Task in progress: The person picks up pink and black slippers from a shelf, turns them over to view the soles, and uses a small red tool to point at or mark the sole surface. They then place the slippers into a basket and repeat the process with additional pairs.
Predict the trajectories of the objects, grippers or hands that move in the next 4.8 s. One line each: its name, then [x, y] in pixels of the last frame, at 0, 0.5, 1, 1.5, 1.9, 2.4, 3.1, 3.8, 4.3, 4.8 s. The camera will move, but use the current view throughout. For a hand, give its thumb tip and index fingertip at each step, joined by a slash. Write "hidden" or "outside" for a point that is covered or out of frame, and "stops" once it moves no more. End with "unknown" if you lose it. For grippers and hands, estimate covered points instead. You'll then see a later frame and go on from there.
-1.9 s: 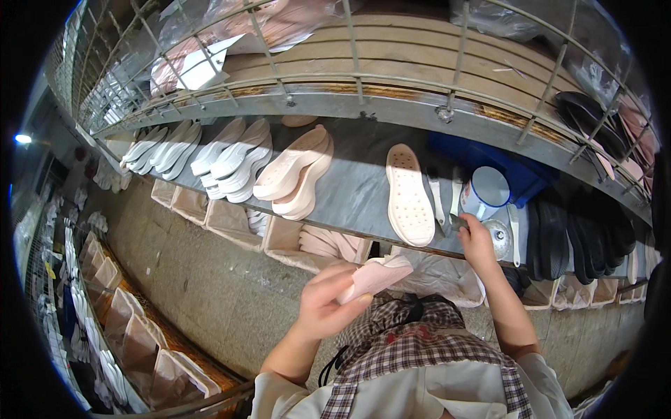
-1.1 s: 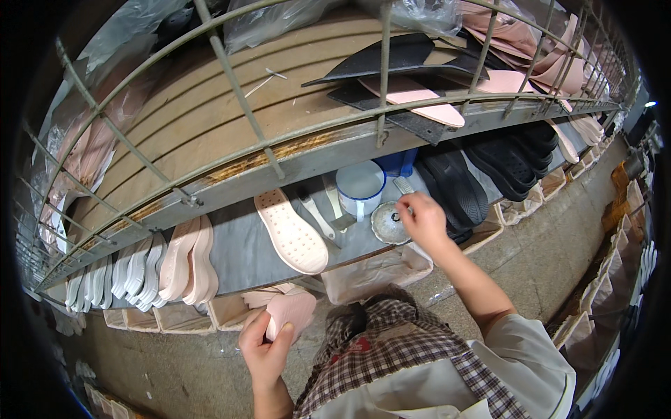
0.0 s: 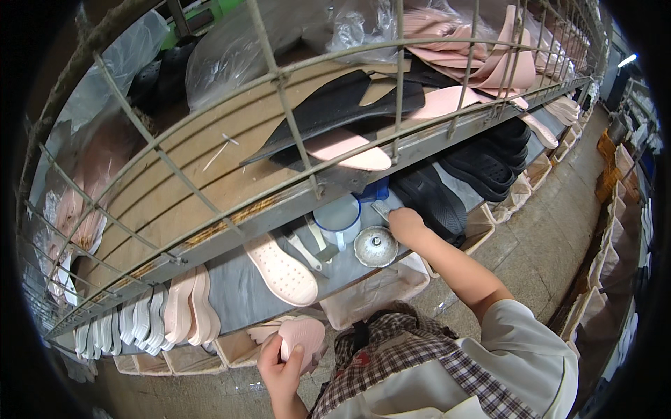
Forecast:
pink slipper sole: [301, 340] [305, 336] [299, 332] [303, 329] [301, 332] [303, 328] [300, 340] [299, 347] [294, 353] [305, 352]
white brush: [382, 212] [356, 204] [346, 200] [303, 297] [305, 306] [301, 302] [309, 317] [373, 220] [395, 216] [388, 219]
left hand: [297, 347]/[287, 332] [304, 345]/[292, 328] [301, 340]/[292, 327] [308, 338]/[298, 319] [307, 338]/[296, 320] [311, 340]/[300, 323] [310, 339]/[302, 323] [308, 363]/[295, 347] [305, 369]/[292, 354] [314, 370]/[302, 354]
right hand: [395, 224]/[393, 223] [371, 203]/[367, 199] [358, 204]/[359, 197] [328, 303]/[316, 290] [331, 308]/[314, 295] [330, 304]/[316, 290] [336, 319]/[321, 306] [389, 237]/[384, 228] [403, 224]/[400, 213] [382, 258]/[379, 241]

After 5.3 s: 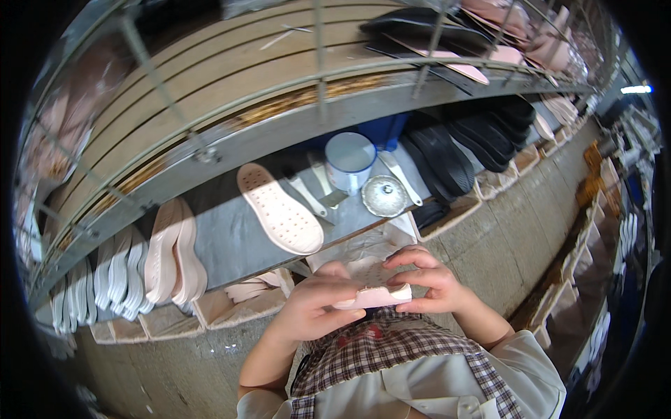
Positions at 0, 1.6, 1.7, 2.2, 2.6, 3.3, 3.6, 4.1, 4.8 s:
pink slipper sole: [372, 294] [559, 124] [550, 113] [543, 117] stops
pink slipper sole: hidden hidden hidden hidden hidden hidden [137, 213] [163, 174] [197, 260]
left hand: [363, 317]/[365, 295] [477, 244]/[471, 238] [470, 249]/[464, 243] [439, 274]/[429, 263] [338, 282]/[321, 278] [305, 238]/[290, 221] [291, 294]/[277, 279] [269, 360]/[258, 356] [257, 308]/[224, 279]
right hand: [398, 312]/[390, 285] [559, 140]/[564, 142] [551, 128]/[557, 132] [551, 134]/[557, 138] [510, 207]/[509, 204] [306, 250]/[295, 243] [207, 196]/[202, 191] [185, 155]/[176, 150] [219, 229]/[222, 226]

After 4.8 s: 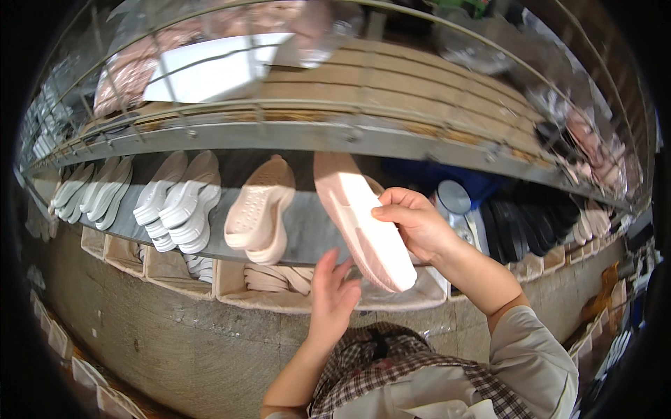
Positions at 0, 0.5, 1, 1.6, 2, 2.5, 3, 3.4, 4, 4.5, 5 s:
pink slipper sole: [364, 221] [461, 264] [476, 286] [441, 340] [441, 357] [440, 361] [447, 354] [389, 309] [401, 284] [402, 286] [407, 292]
left hand: [358, 290]/[331, 254] [467, 323]/[429, 271] [475, 319]/[444, 283] [423, 359]/[417, 306] [435, 381]/[415, 323] [431, 385]/[410, 327] unknown
right hand: [375, 207]/[376, 206] [465, 265]/[463, 263] [488, 294]/[483, 290] [493, 347]/[494, 321] [495, 350]/[494, 327] [494, 352]/[492, 331] [490, 345]/[488, 323] [464, 339]/[457, 330] [400, 344]/[398, 344] [402, 339]/[402, 336] [411, 346]/[405, 339]

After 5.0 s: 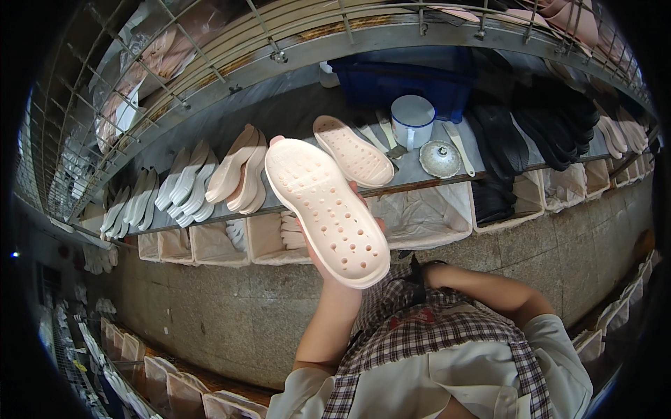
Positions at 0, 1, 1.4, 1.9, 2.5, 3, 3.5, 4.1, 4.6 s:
pink slipper sole: [326, 212] [345, 197] [317, 203] [350, 149] [362, 154] stops
red pen: hidden [389, 264] [477, 222] hidden hidden hidden hidden hidden hidden
left hand: [301, 217]/[333, 182] [318, 220]/[357, 189] [286, 219]/[327, 181] [339, 153]/[338, 143] [332, 172]/[322, 166] [332, 199]/[319, 185] [375, 175]/[366, 154] [367, 133]/[358, 117] [328, 93]/[325, 85]
right hand: [419, 283]/[415, 277] [416, 274]/[397, 257] [472, 235]/[467, 225] [437, 293]/[434, 291] [431, 248]/[431, 244] [470, 102]/[482, 94] [477, 69]/[476, 69] [480, 68]/[481, 65] [495, 66]/[486, 68]

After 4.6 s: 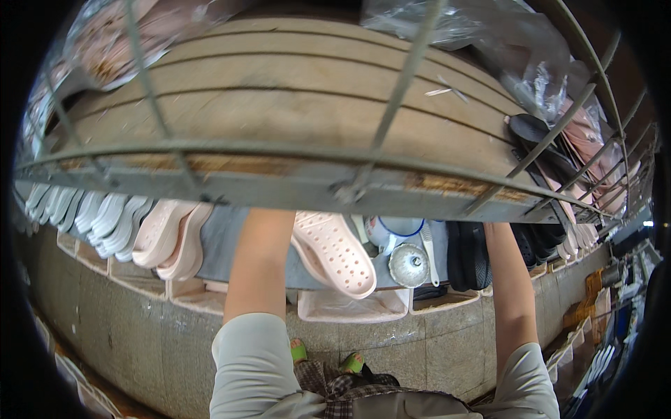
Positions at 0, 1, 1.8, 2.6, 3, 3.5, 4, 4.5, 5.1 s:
white paper slip: hidden [300, 214] [354, 248] stops
black slipper sole: [471, 255] [471, 255] [471, 255] [471, 255] [471, 255] [475, 248] [508, 270] [507, 286] [529, 280]
left hand: [301, 148]/[301, 136] [316, 233]/[316, 216] [451, 277]/[457, 250] [457, 247]/[439, 227] [498, 286]/[509, 266] [471, 282]/[466, 266] [493, 331]/[511, 330] [516, 351]/[483, 332] [516, 357]/[522, 322]
right hand: [487, 172]/[475, 169] [477, 170]/[470, 170] [508, 334]/[498, 346] [492, 325]/[484, 319] [509, 330]/[506, 331] [508, 345]/[504, 348] [463, 355]/[457, 356] [471, 348]/[466, 346] [560, 321]/[558, 311]

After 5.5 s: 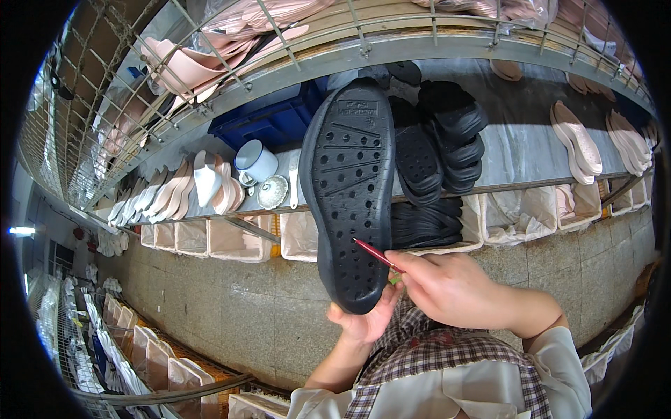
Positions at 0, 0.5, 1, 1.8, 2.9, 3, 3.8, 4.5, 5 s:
red pen: [379, 256] [379, 252] [413, 256] [427, 251] [359, 241] [358, 243] [345, 255] [461, 295] hidden
black slipper sole: [350, 195] [348, 190] [315, 181] [299, 180] [303, 174] [303, 174] [297, 177] [342, 191] [349, 190]
black slipper sole: [340, 175] [340, 175] [340, 175] [332, 180] [342, 193] [342, 192] [339, 191] [302, 161] [308, 160]
left hand: [321, 310]/[369, 261] [320, 306]/[368, 257] [322, 244]/[294, 221] [313, 225]/[309, 210] [305, 273]/[331, 245] [304, 273]/[330, 245] [303, 272]/[329, 246] [349, 267]/[321, 260] [361, 269]/[328, 261]
right hand: [408, 283]/[393, 252] [407, 283]/[395, 251] [424, 279]/[417, 255] [437, 273]/[432, 253] [387, 272]/[375, 243] [386, 275]/[375, 246] [379, 281]/[366, 254] [455, 303]/[451, 299] [455, 308]/[446, 306]

